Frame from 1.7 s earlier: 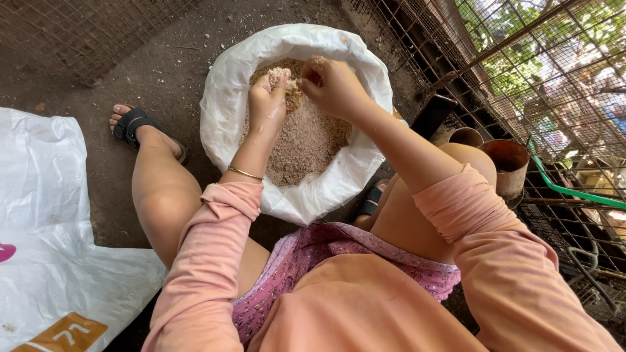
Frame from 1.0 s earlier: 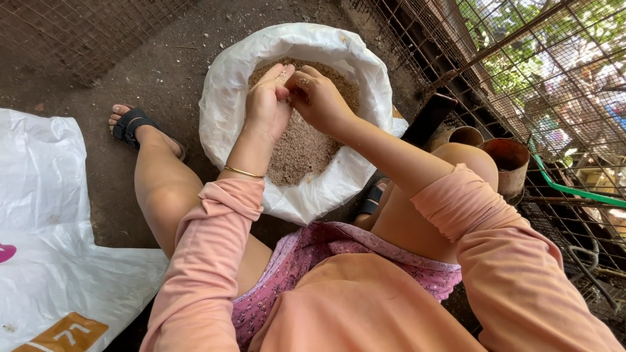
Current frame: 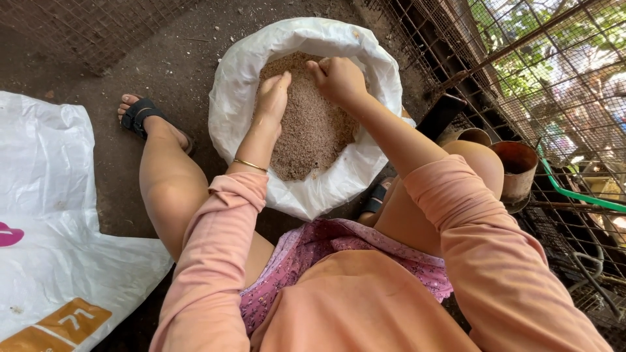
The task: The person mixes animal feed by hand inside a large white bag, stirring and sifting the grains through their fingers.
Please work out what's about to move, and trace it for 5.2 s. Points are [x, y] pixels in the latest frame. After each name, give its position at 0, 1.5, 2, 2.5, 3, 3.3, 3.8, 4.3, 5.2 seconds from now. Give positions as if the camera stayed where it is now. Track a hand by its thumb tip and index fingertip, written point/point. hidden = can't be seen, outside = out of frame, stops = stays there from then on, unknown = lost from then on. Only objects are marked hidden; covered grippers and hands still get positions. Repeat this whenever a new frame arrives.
left hand: [289, 73]/[284, 74] [304, 90]/[291, 91] [302, 72]/[279, 76] [306, 72]/[301, 107] [293, 107]/[298, 91] [296, 89]/[304, 86] [303, 86]/[308, 89] [299, 96]/[306, 78] [307, 104]/[314, 75]
right hand: [307, 63]/[326, 85] [311, 102]/[313, 87] [333, 78]/[332, 81] [324, 76]/[325, 78] [314, 83]/[322, 84] [323, 87]/[321, 79] [322, 70]/[326, 83] [326, 73]/[327, 76] [324, 64]/[328, 75]

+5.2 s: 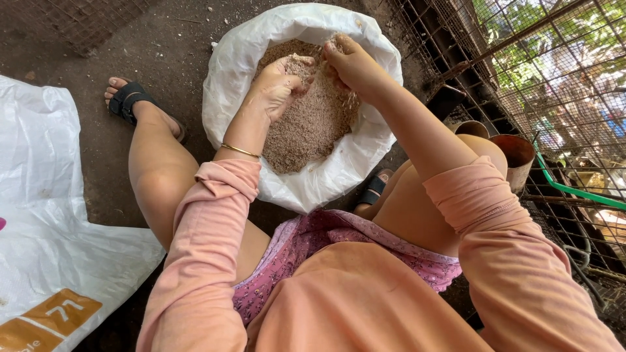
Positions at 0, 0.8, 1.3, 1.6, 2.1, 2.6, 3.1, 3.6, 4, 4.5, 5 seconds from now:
light brown animal feed: [305, 107] [303, 107] [304, 107] [302, 107] [302, 107] [302, 107] [298, 113] [298, 107] [298, 97] stops
left hand: [303, 89]/[311, 59] [313, 58]/[291, 78] [310, 47]/[308, 77] [302, 61]/[303, 67] [300, 61]/[306, 58] [278, 74]/[290, 55] [298, 146]/[281, 156] [294, 121]/[291, 138] [299, 83]/[279, 78] [290, 73]/[268, 72] [296, 55]/[293, 85]
right hand: [323, 47]/[326, 60] [329, 24]/[330, 46] [326, 37]/[331, 42] [323, 31]/[329, 51] [328, 37]/[324, 47] [318, 57]/[317, 50] [323, 97]/[348, 91] [307, 103]/[327, 113] [317, 60]/[328, 52] [329, 58]/[316, 39] [309, 52]/[312, 65]

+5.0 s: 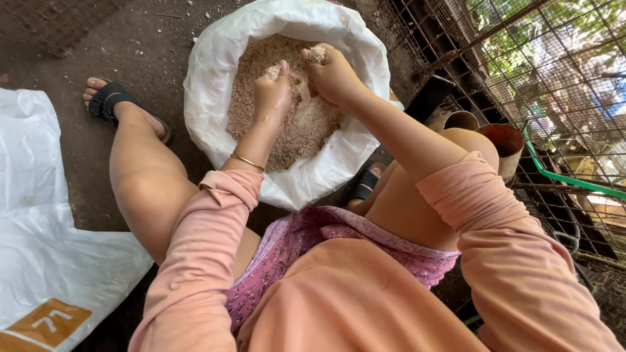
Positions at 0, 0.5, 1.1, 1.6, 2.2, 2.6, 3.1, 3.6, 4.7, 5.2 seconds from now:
left hand: [286, 60]/[285, 90] [274, 74]/[281, 66] [274, 49]/[290, 63] [284, 69]/[294, 61] [270, 43]/[290, 67] [282, 77]/[287, 59] [272, 42]/[287, 61] [266, 74]/[276, 54] [279, 47]/[280, 69] [271, 66]/[276, 71]
right hand: [300, 58]/[303, 71] [310, 66]/[300, 68] [300, 53]/[302, 59] [303, 34]/[314, 86] [304, 42]/[306, 48] [317, 67]/[301, 61] [303, 38]/[310, 53] [302, 46]/[299, 54] [298, 52]/[298, 58] [297, 53]/[297, 60]

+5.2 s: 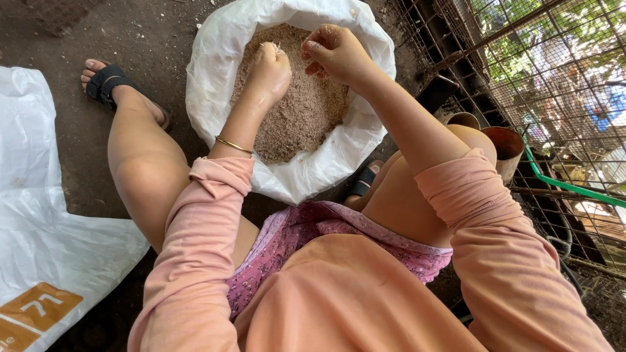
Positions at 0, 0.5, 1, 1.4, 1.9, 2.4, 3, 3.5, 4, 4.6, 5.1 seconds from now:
light brown animal feed: [291, 94] [291, 95] [291, 95] [302, 108] [297, 112] [301, 124] [296, 103] [294, 110] [295, 94] [300, 79] [292, 82]
left hand: [279, 57]/[283, 62] [295, 55]/[295, 58] [290, 54]/[299, 47] [295, 36]/[297, 25] [279, 41]/[274, 15] [313, 79]/[291, 81] [265, 98]/[253, 98] [257, 137]/[263, 152] [306, 90]/[287, 87] [289, 38]/[283, 34] [287, 66]/[286, 55]
right hand: [306, 44]/[306, 51] [298, 47]/[298, 52] [300, 47]/[298, 46] [327, 79]/[337, 76] [331, 49]/[335, 49] [351, 52]/[354, 56] [341, 103]/[364, 111] [343, 86]/[355, 103] [339, 44]/[345, 67] [311, 36]/[316, 24] [322, 44]/[322, 35]

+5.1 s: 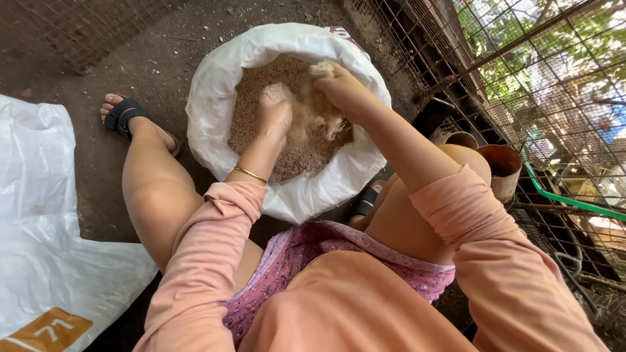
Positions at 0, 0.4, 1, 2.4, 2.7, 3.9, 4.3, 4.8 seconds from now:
left hand: [287, 103]/[286, 93] [287, 101]/[290, 102] [278, 110]/[274, 87] [294, 100]/[305, 85] [292, 89]/[294, 70] [288, 77]/[296, 71] [284, 74]/[300, 82] [275, 133]/[265, 143]
right hand: [319, 84]/[319, 75] [303, 85]/[306, 82] [310, 86]/[309, 80] [301, 91]/[321, 89] [293, 74]/[301, 95] [286, 63]/[301, 92] [281, 62]/[286, 92] [318, 117]/[338, 118]

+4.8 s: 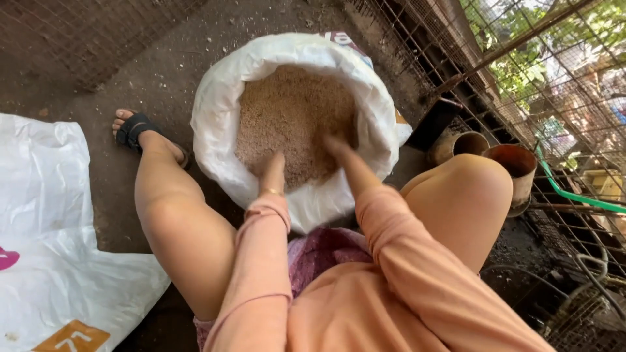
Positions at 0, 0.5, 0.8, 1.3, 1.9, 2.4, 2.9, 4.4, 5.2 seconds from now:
light brown animal feed: [296, 125] [290, 121] [291, 112] [288, 117] [283, 117] stops
left hand: [277, 135]/[268, 145] [278, 102]/[279, 107] [277, 90]/[283, 90] [280, 65]/[277, 89] [280, 79]/[271, 85] [275, 65]/[277, 86] [272, 93]/[274, 85] [292, 66]/[285, 91] [283, 91]/[288, 72]
right hand: [320, 117]/[341, 117] [290, 129]/[313, 139] [284, 97]/[291, 81] [292, 76]/[296, 70] [305, 90]/[296, 63] [281, 70]/[290, 86] [299, 84]/[284, 77] [288, 64]/[295, 84] [309, 74]/[293, 69]

